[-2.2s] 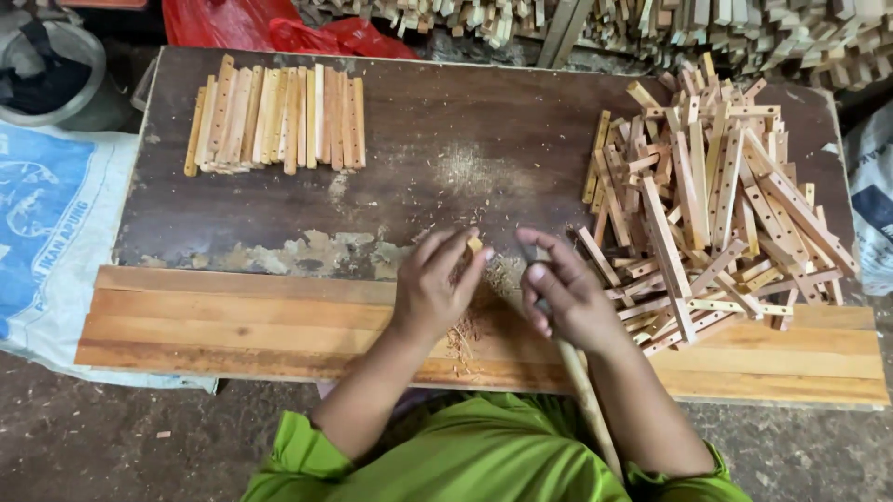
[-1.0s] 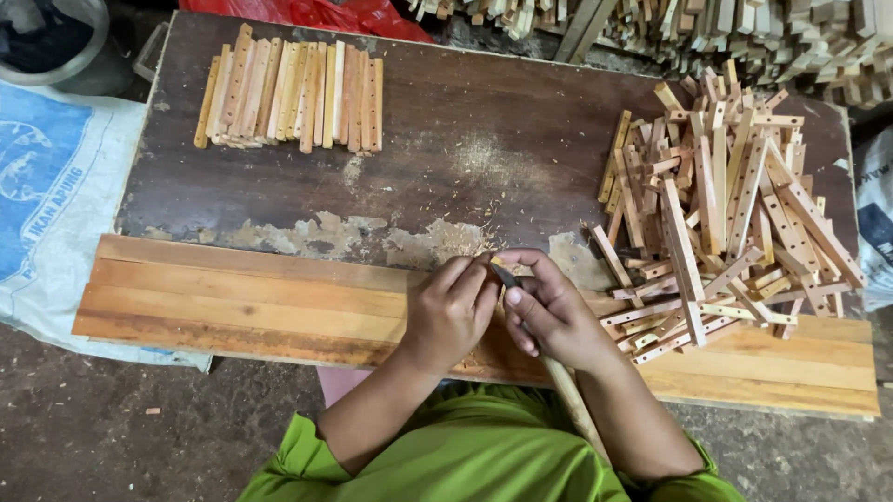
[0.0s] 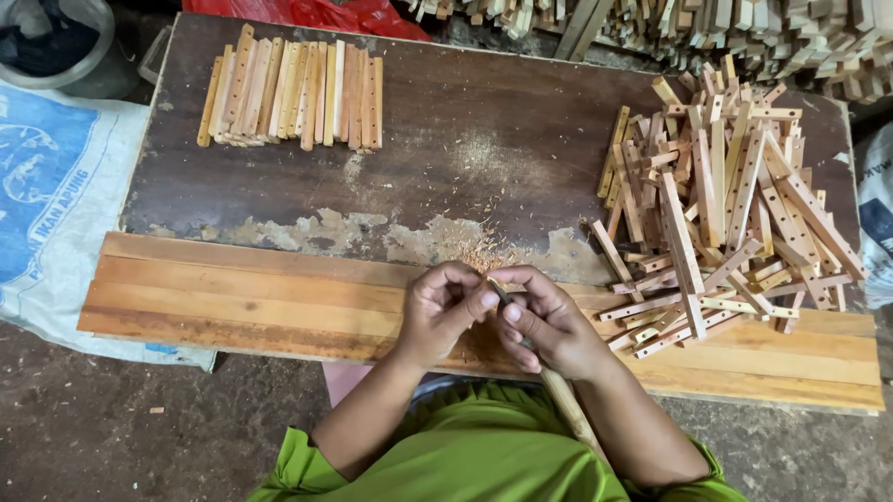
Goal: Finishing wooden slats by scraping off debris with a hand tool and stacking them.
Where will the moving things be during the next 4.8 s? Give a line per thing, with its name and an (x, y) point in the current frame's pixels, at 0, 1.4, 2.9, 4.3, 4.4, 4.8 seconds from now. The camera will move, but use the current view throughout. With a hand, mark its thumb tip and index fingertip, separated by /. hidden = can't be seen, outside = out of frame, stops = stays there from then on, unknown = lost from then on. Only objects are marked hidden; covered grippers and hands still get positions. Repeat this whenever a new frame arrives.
long wooden-handled knife: (553, 378) (532, 367) (524, 353) (578, 332) (587, 328) (613, 312)
short drilled wooden slat: (487, 286) (462, 281) (449, 277) (512, 250) (525, 245) (556, 238)
left hand: (494, 293)/(484, 286) (458, 278)/(465, 280) (451, 276)/(453, 289) (515, 247)/(516, 255) (527, 245)/(526, 254) (563, 236)/(562, 248)
right hand: (509, 309)/(491, 277) (487, 307)/(469, 271) (477, 287)/(457, 267) (537, 275)/(517, 248) (546, 270)/(528, 242) (580, 248)/(564, 221)

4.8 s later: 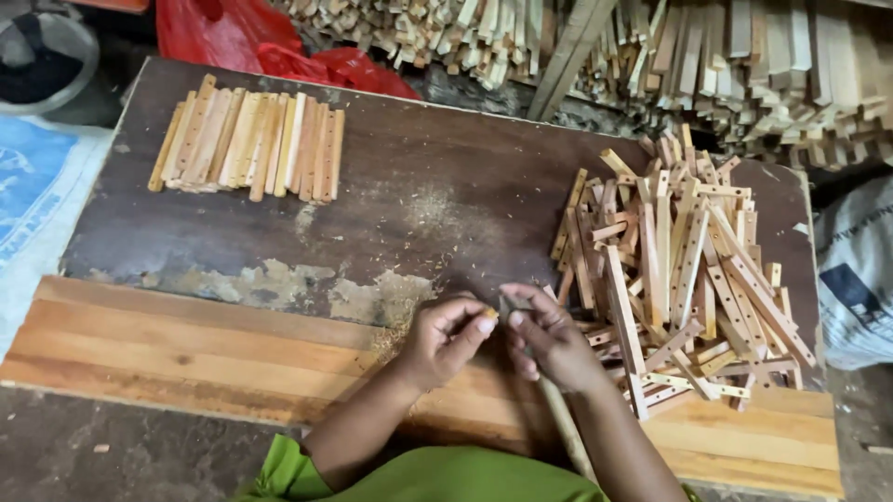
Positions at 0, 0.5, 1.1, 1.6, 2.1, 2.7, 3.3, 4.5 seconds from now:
long wooden-handled knife: (550, 390) (516, 418) (519, 398) (520, 397) (510, 403) (499, 425) (505, 407) (488, 423)
short drilled wooden slat: (486, 315) (456, 331) (441, 334) (419, 314) (421, 353) (435, 324) (430, 324) (429, 331)
left hand: (491, 315)/(493, 325) (455, 329)/(467, 338) (433, 333)/(458, 347) (370, 315)/(391, 297) (441, 349)/(438, 314) (439, 335)/(441, 326) (432, 334)/(431, 319) (429, 333)/(429, 335)
right hand: (521, 318)/(506, 290) (484, 347)/(469, 313) (487, 315)/(472, 287) (480, 327)/(467, 296) (481, 316)/(460, 291) (458, 353)/(446, 312) (473, 327)/(457, 295) (447, 355)/(426, 323)

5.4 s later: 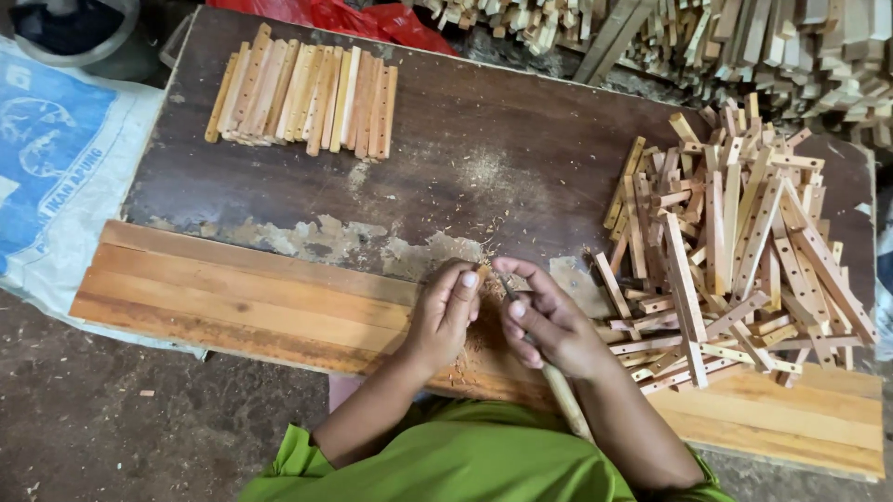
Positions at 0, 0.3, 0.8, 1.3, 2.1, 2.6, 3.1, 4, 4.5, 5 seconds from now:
long wooden-handled knife: (551, 372) (543, 376) (545, 373) (548, 374) (544, 380) (557, 357) (478, 230) (540, 222) (664, 288) (586, 337)
short drilled wooden slat: (479, 279) (481, 286) (476, 287) (480, 291) (479, 295) (475, 296) (397, 185) (384, 111) stops
short drilled wooden slat: hidden hidden hidden hidden hidden hidden hidden hidden (599, 247) (474, 224)
left hand: (466, 273)/(485, 285) (485, 285)/(490, 293) (481, 288)/(487, 304) (474, 291)/(484, 298) (472, 287)/(480, 305) (467, 289)/(471, 278) (392, 233)/(386, 223) (477, 216)/(473, 219) (610, 272)/(607, 260) (492, 229)/(478, 207)
right hand: (516, 309)/(496, 266) (503, 314)/(486, 275) (506, 305)/(485, 275) (513, 307)/(496, 272) (503, 316)/(484, 279) (509, 289)/(502, 250) (404, 139)/(409, 99) (465, 116)/(464, 67) (663, 179)/(660, 123) (556, 254)/(539, 202)

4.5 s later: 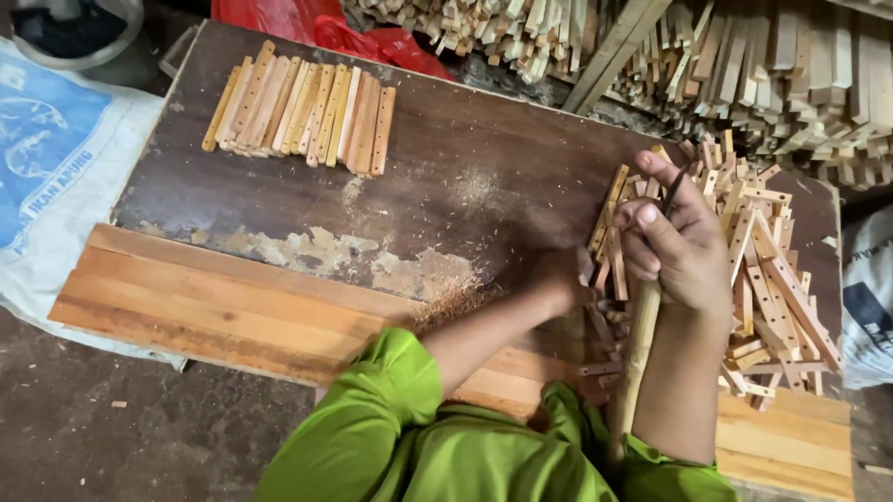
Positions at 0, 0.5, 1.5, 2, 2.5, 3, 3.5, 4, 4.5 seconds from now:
long wooden-handled knife: (645, 314) (571, 360) (538, 405) (534, 395) (536, 415) (532, 424) (534, 421) (536, 417) (536, 425)
short drilled wooden slat: (585, 272) (466, 247) (479, 293) (471, 298) (476, 313) (469, 327) (468, 321) (477, 323) (481, 330)
left hand: (595, 297)/(592, 285) (483, 252)/(470, 231) (475, 298)/(477, 289) (477, 300)/(472, 294) (482, 323)/(472, 310) (477, 330)/(467, 332) (472, 322)/(465, 327) (481, 323)/(473, 328) (490, 330)/(482, 333)
right hand: (643, 212)/(641, 159) (543, 278)/(528, 228) (498, 326)/(489, 290) (496, 321)/(482, 289) (500, 349)/(484, 299) (495, 360)/(476, 318) (498, 350)/(478, 315) (503, 346)/(488, 311) (503, 352)/(492, 320)

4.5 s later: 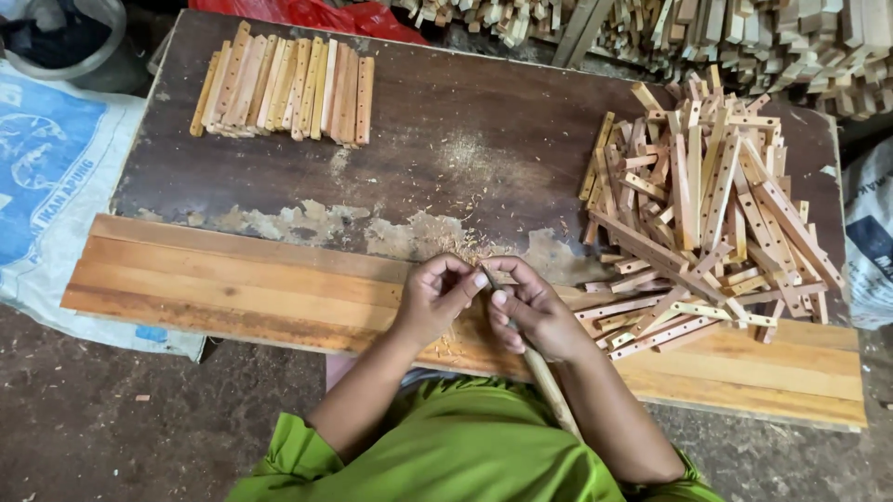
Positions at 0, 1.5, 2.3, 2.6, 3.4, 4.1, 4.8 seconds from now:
long wooden-handled knife: (534, 361) (554, 361) (545, 369) (540, 367) (550, 362) (531, 367) (535, 341)
left hand: (484, 275)/(476, 279) (486, 287)/(492, 302) (483, 275)/(487, 288) (477, 271)/(482, 281) (483, 283)/(489, 280) (474, 275)/(476, 288) (467, 267)/(473, 279)
right hand: (498, 295)/(485, 265) (518, 285)/(503, 255) (506, 303)/(493, 273) (500, 300)/(486, 270) (519, 294)/(506, 249) (496, 304)/(481, 264) (507, 275)/(491, 246)

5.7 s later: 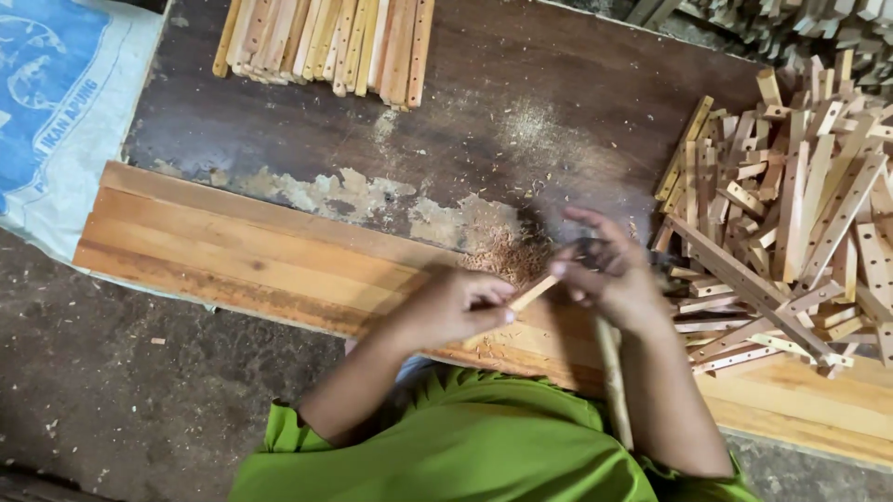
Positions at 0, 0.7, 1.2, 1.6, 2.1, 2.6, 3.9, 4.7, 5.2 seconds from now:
long wooden-handled knife: (608, 342) (572, 364) (603, 351) (576, 374) (601, 357) (571, 380) (568, 379) (573, 366) (566, 373)
short drilled wooden slat: (519, 304) (516, 255) (515, 265) (518, 263) (514, 266) (504, 272) (507, 276) (508, 265) (509, 274)
left hand: (503, 322)/(514, 299) (518, 269)/(521, 251) (520, 274)/(524, 246) (507, 270)/(522, 244) (507, 275)/(520, 265) (504, 273)/(507, 275) (503, 276)/(507, 284) (497, 259)/(513, 263) (512, 274)/(514, 275)
right hand: (555, 272)/(566, 210) (534, 288)/(524, 243) (574, 261)/(559, 223) (537, 301)/(526, 253) (579, 274)/(564, 231) (530, 304)/(514, 264) (527, 307)/(511, 270) (540, 299)/(522, 253) (532, 304)/(515, 261)

